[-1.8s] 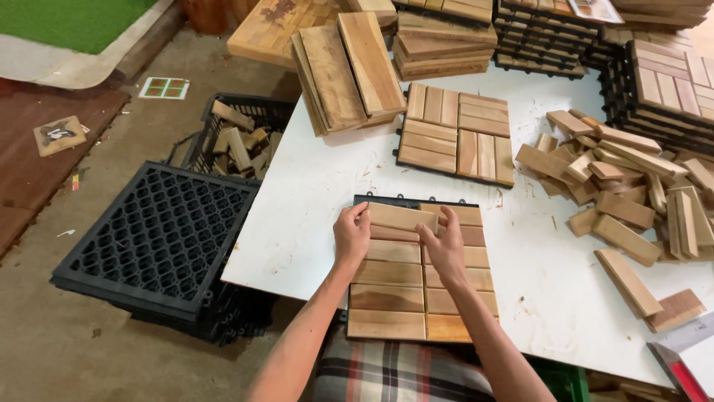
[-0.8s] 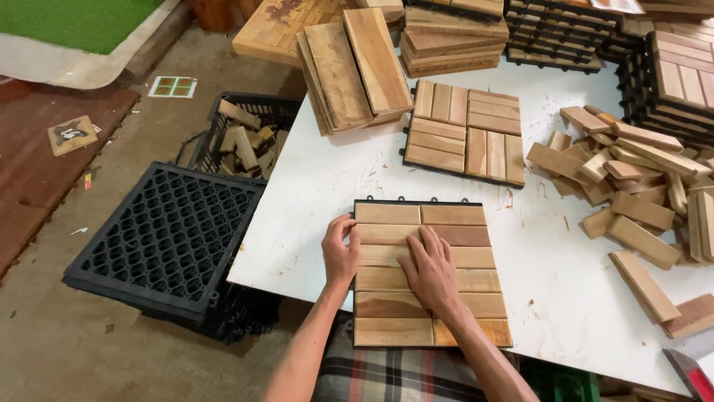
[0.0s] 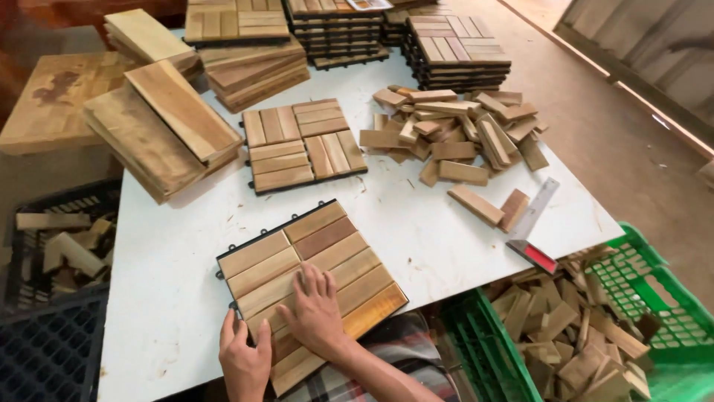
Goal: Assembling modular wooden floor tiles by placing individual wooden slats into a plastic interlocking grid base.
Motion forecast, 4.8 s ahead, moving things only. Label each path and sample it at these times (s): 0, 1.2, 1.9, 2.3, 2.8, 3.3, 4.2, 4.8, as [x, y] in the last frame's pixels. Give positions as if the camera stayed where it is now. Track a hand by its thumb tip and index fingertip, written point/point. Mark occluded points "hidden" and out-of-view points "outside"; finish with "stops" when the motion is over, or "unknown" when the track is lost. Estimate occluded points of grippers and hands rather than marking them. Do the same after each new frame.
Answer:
pale wooden slat: [268, 295] [448, 193] [373, 223] [373, 223] [373, 223] [373, 223] [373, 291] [325, 342]
tan wooden slat: [476, 204] [476, 204] [405, 222] [286, 303] [281, 288] [279, 279] stops
left hand: [260, 326]/[245, 324] [298, 320]/[283, 304] [298, 320]/[288, 307] [252, 314]/[246, 304] [251, 311]/[240, 297] [258, 312]/[243, 300] [336, 318]/[321, 297] [301, 328]/[317, 340]
right hand: [276, 308]/[295, 275] [447, 208]/[473, 191] [407, 243]/[415, 223] [307, 319]/[297, 282] [304, 293]/[308, 260] [337, 245]/[337, 229] [391, 308]/[395, 284] [354, 350]/[357, 317]

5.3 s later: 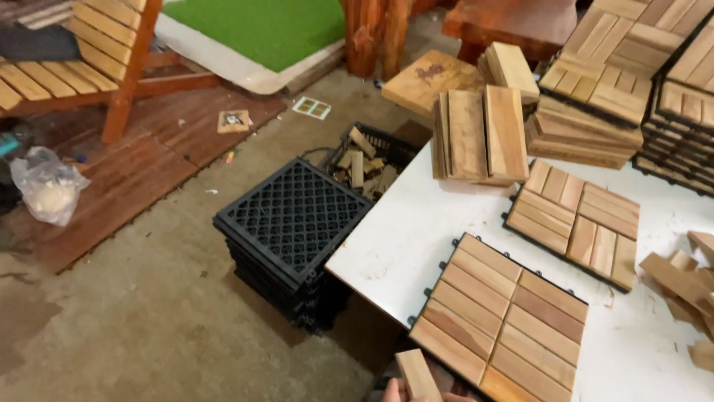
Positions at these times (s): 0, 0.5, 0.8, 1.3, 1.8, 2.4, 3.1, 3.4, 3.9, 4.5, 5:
black plastic grid tile base with slats: [504, 318] [504, 318] [503, 315] [519, 326] [530, 319] stops
olive-brown wooden slat: [541, 334] [541, 334] [541, 334] [541, 334] [541, 334] [541, 334] [563, 346] [571, 346] [546, 360] [545, 361] [538, 385]
brown wooden slat: [535, 356] [535, 356] [535, 356] [535, 356] [535, 356] [535, 356] [535, 356] [535, 356] [535, 356] [540, 373] [532, 394]
orange-yellow wooden slat: [527, 382] [527, 382] [527, 382] [527, 382] [527, 382] [527, 382] [527, 382] [527, 382] [527, 382] [527, 382] [561, 399]
left hand: [423, 385]/[404, 369] [414, 307]/[408, 287] [431, 332]/[426, 309] outside/[560, 392] unknown
right hand: [434, 360]/[423, 346] [425, 312]/[438, 287] [508, 401]/[541, 372] outside outside/[605, 399] outside/[587, 385] [563, 371]/[593, 365] [594, 365]/[612, 354] [528, 387]/[542, 353] [525, 394]/[544, 366] outside/[532, 387]

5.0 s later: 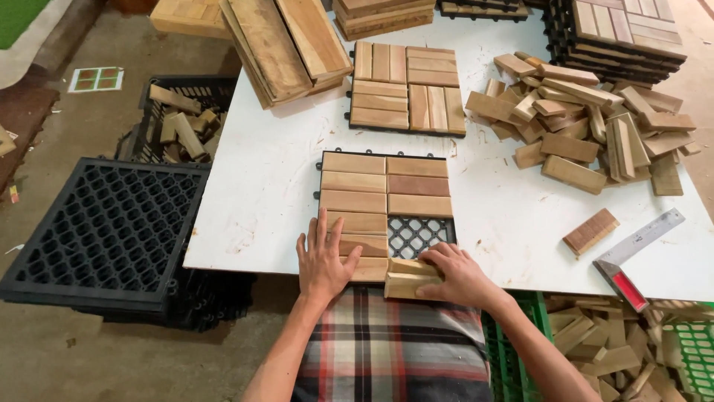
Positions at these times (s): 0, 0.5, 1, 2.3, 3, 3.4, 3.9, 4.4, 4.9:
olive-brown wooden slat: [415, 268] [427, 272] [426, 267] [447, 240] [450, 242] [469, 235] stops
brown wooden slat: [413, 279] [425, 278] [418, 276] [418, 292] [418, 299] [393, 247] [383, 246] [385, 242] [394, 247]
orange-yellow wooden slat: [413, 290] [422, 280] [411, 287] [393, 284] [395, 285] [407, 266] [426, 235] [424, 236] [433, 241]
left hand: [361, 250]/[343, 221] [362, 249]/[343, 218] [403, 264]/[419, 268] [381, 263]/[396, 270] [383, 260]/[399, 269] [396, 252]/[417, 253] [375, 250]/[373, 234] [372, 248]/[373, 237] [374, 247]/[377, 239]
right hand: [417, 300]/[422, 263] [425, 270]/[423, 245] [412, 281]/[418, 252] [434, 254]/[452, 233] [437, 246]/[451, 230] [397, 290]/[418, 256] [419, 254]/[441, 230] [416, 263]/[440, 243] [398, 228]/[417, 200]

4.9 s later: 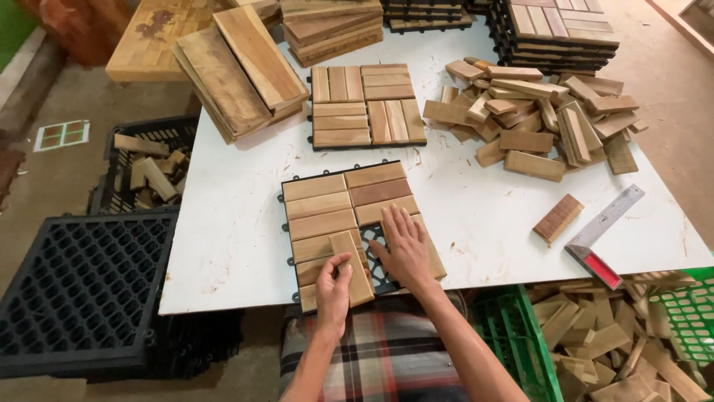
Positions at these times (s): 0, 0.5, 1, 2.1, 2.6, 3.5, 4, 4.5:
olive-brown wooden slat: [431, 251] [431, 251] hidden [419, 249] [419, 240] stops
brown wooden slat: [351, 267] [354, 271] [356, 269] [355, 273] [355, 270] [357, 269] [380, 258] [381, 259]
left hand: [349, 265]/[351, 256] [348, 267]/[349, 258] [351, 269]/[352, 257] [354, 270]/[356, 260] [351, 270]/[351, 258] [349, 271]/[357, 254] [363, 262]/[367, 247] [383, 259]/[381, 234]
right hand: [372, 242]/[387, 212] [384, 240]/[388, 221] [405, 235]/[402, 223] [434, 277]/[442, 258] [400, 279]/[416, 267] [377, 298]/[386, 270] [382, 289]/[398, 266] [397, 247]/[399, 231]

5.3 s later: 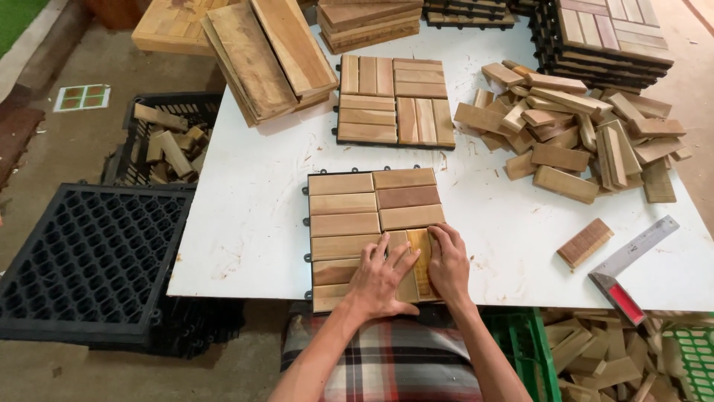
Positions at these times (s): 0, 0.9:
left hand: [416, 317]/[419, 252] [410, 273]/[396, 244]

